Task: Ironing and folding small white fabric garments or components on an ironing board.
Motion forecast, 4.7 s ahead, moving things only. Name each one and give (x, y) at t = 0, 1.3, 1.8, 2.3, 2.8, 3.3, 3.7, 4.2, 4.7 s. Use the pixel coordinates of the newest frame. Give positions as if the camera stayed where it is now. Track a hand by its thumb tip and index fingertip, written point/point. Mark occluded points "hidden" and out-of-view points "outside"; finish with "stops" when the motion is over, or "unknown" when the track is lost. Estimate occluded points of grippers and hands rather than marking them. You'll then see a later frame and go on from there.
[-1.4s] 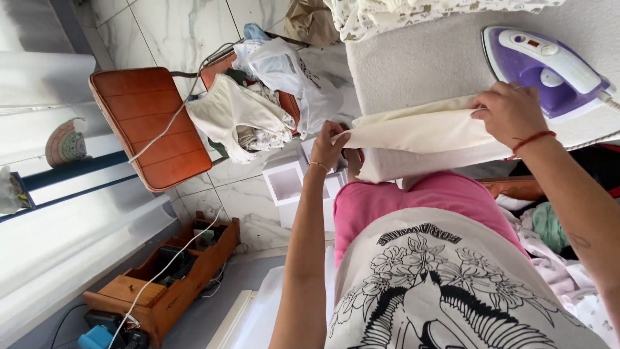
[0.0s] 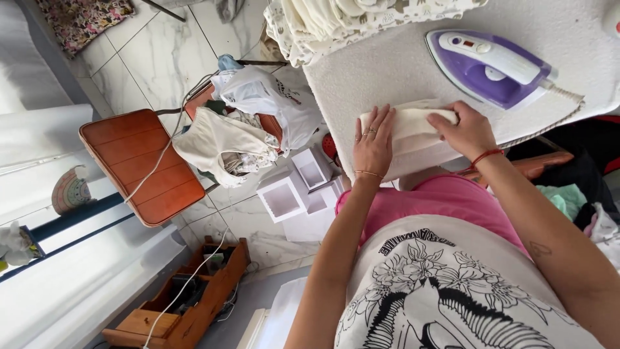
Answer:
cream baby pants: (215, 142) (215, 142) (215, 142) (207, 141) (237, 170) (380, 177) (413, 125) (375, 101) (378, 103)
left hand: (388, 130)/(394, 111) (307, 130)/(304, 127) (192, 153)/(188, 155) (186, 151)/(178, 150) (216, 203)/(222, 197) (333, 237)/(336, 179) (374, 129)/(372, 105) (310, 133)/(325, 133) (334, 114)/(320, 116)

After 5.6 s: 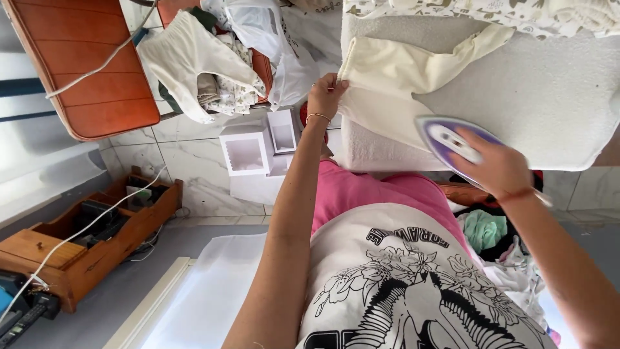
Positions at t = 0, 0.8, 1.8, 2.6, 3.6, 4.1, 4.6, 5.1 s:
purple and white steam iron: (457, 147) (571, 96) (549, 89) (551, 94) (551, 94) (551, 94) (551, 94) (533, 113)
cream baby pants: (395, 82) (431, 134) (401, 95) (406, 87) (384, 81) (386, 82) (389, 81) (401, 87)
left hand: (348, 82)/(338, 89) (412, 165)/(423, 163) (393, 39)/(379, 41) (407, 71)/(408, 54) (455, 122)/(455, 103) (462, 126)/(460, 105) (439, 97)/(438, 78) (418, 63)/(426, 45)
right hand: (452, 157)/(457, 129) (432, 119)/(429, 110) (545, 95)/(591, 72) (467, 125)/(478, 121) (462, 144)/(467, 141) (481, 124)/(484, 123) (468, 139)/(479, 121) (539, 118)/(554, 94)

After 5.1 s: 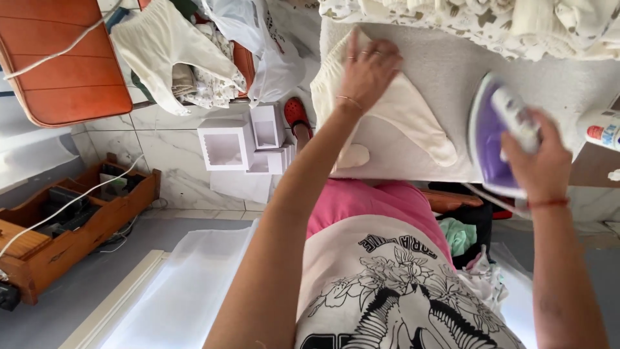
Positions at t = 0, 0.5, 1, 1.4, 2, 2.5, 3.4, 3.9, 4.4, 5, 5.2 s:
purple and white steam iron: (502, 134) (393, 90) (391, 89) (381, 91) (450, 117) (493, 122) stops
cream baby pants: (380, 97) (350, 98) (337, 95) (331, 98) (352, 104) (409, 159) (411, 152) (357, 137) (359, 132) (370, 132) (382, 133)
left hand: (396, 74)/(405, 58) (350, 47)/(339, 33) (308, 90)/(309, 93) (297, 86)/(295, 92) (316, 96)/(326, 93) (383, 189)/(406, 165) (311, 154)/(301, 148) (288, 128)/(280, 122) (280, 118)/(275, 116) (382, 160)/(380, 144) (365, 140)/(368, 135)
right hand: (505, 140)/(521, 117) (391, 96)/(401, 68) (387, 89)/(395, 61) (377, 101)/(378, 73) (446, 111)/(465, 87) (398, 193)/(423, 127) (505, 151)/(516, 142) (402, 129)/(406, 122) (411, 114)/(418, 108) (415, 115)/(379, 114) (407, 130)/(415, 123)

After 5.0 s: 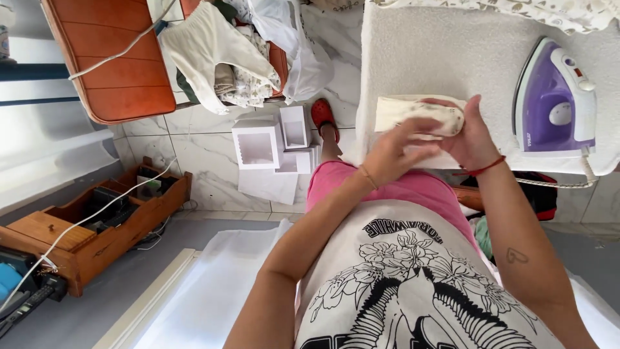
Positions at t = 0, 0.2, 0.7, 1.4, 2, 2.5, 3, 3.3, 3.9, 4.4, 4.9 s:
cream baby pants: (417, 114) (426, 118) (434, 121) (425, 122) (378, 116) (362, 118) (362, 119) (361, 118) (359, 124) (364, 130) (366, 127)
left hand: (432, 141)/(429, 125) (409, 125)/(413, 119) (414, 125)/(414, 119) (436, 138)/(426, 107) (313, 118)/(310, 116) (305, 109)/(304, 112) (333, 119)/(335, 118) (327, 118)/(325, 116) (316, 107)/(319, 110) (320, 109)/(318, 112) (312, 107)/(313, 116)
right hand: (466, 94)/(424, 98) (451, 115)/(458, 108) (458, 122)/(484, 111) (430, 119)/(437, 110) (365, 93)/(353, 91) (331, 107)/(326, 105) (329, 99)/(327, 96) (333, 95)/(329, 97) (320, 102)/(323, 109) (320, 112)/(328, 116) (326, 110)/(323, 112)

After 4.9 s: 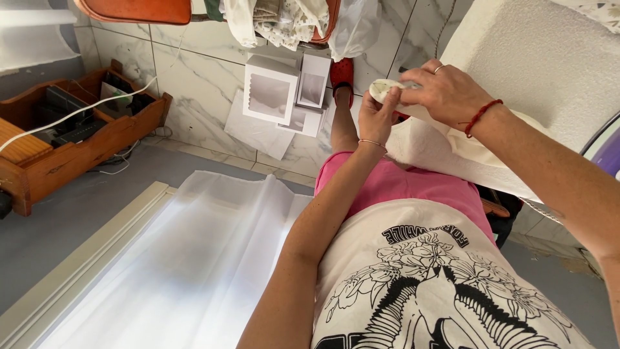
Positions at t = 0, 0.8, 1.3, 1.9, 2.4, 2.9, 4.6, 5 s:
cream baby pants: (455, 131) (472, 120) (521, 132) (514, 130) (515, 131) (535, 141) hidden hidden
left hand: (397, 86)/(389, 95) (394, 82)/(401, 76) (502, 188)/(528, 170) (484, 105)/(478, 101) (489, 94)/(479, 88) (463, 123)/(457, 111) outside outside
right hand: (413, 95)/(407, 96) (479, 136)/(484, 126) (548, 149)/(555, 141) (485, 141)/(495, 136) (490, 146)/(502, 139) (525, 153)/(543, 112) unknown

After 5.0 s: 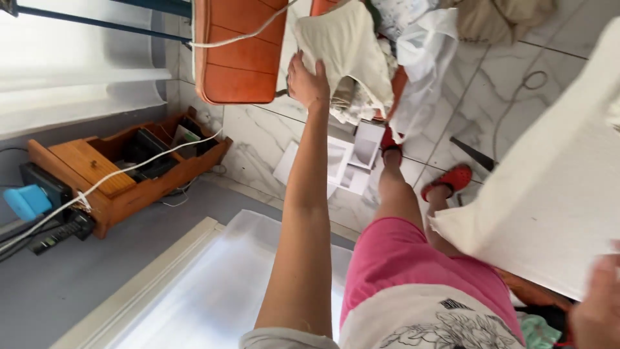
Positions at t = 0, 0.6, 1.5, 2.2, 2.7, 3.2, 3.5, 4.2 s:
cream baby pants: (344, 47) (408, 143) (560, 313) outside (579, 202) (586, 211) (575, 195) (568, 179)
left hand: (316, 61)/(299, 53) (359, 174)/(375, 182) outside outside (507, 206)/(537, 209) (581, 205)/(565, 200) (546, 187)/(580, 190) (532, 168)/(561, 169)
right hand: (607, 263)/(612, 243) (436, 201)/(495, 129) outside/(575, 340) outside (574, 314)/(584, 309) outside outside (605, 290)/outside

